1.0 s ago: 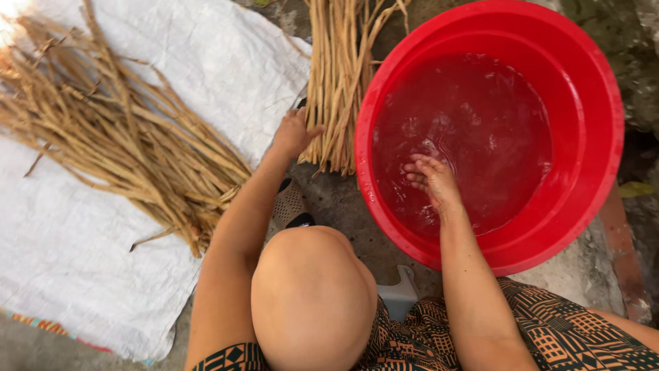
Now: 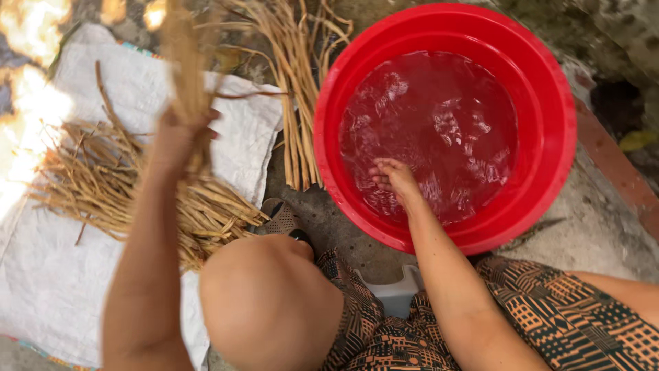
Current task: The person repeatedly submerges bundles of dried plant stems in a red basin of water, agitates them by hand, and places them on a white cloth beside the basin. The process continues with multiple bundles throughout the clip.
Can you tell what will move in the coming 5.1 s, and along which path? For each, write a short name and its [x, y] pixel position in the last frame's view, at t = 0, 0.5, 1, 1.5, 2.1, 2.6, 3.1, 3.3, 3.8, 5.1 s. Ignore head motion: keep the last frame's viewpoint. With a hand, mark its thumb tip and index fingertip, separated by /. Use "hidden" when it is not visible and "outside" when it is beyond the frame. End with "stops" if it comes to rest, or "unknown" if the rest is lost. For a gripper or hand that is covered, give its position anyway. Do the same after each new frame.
bundle of dried plant stems: [187, 77] [359, 34] [388, 103] [394, 105] [387, 113] [400, 133] [421, 144] [369, 132] [375, 129] [385, 138]
left hand: [216, 113]/[208, 100] [369, 63]/[364, 43] [396, 166]/[382, 163] [396, 139]/[403, 145] [371, 133]/[389, 135] [404, 166]/[396, 172] [403, 147]/[400, 159] [370, 132]/[397, 132] [379, 134]/[393, 130] [385, 129]/[400, 128]
right hand: [381, 164]/[375, 161] [404, 153]/[398, 149] [403, 158]/[393, 166] [405, 141]/[402, 146] [384, 151]/[377, 148] [426, 142]/[420, 147] [405, 145]/[403, 151] [377, 133]/[379, 122] [375, 138]/[375, 126] [396, 130]/[398, 117]

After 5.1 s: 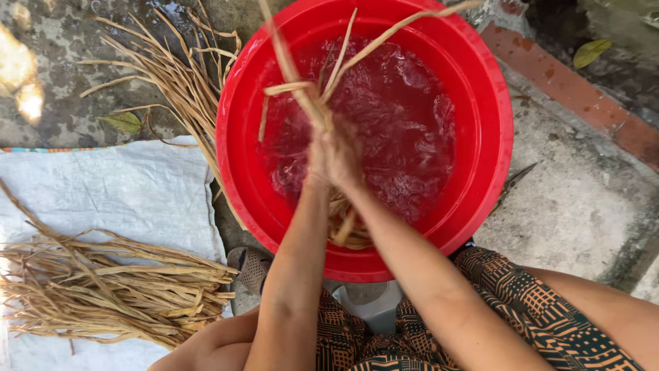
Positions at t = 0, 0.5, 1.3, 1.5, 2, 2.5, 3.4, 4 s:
bundle of dried plant stems: [327, 139] [339, 149] [358, 170] [329, 172] [336, 176] [349, 185] [333, 123] [334, 123]
left hand: [322, 131]/[340, 121] [346, 132]/[348, 133] [337, 132]/[340, 137] [313, 127]/[332, 114] [322, 131]/[342, 124] [354, 139]/[360, 145] [279, 58]/[300, 50] [326, 134]/[299, 117]
right hand: [335, 128]/[333, 112] [336, 136]/[340, 125] [354, 132]/[355, 128] [321, 133]/[333, 114] [319, 144]/[316, 133] [340, 125]/[351, 106] [348, 109]/[355, 73] [333, 149]/[339, 137]

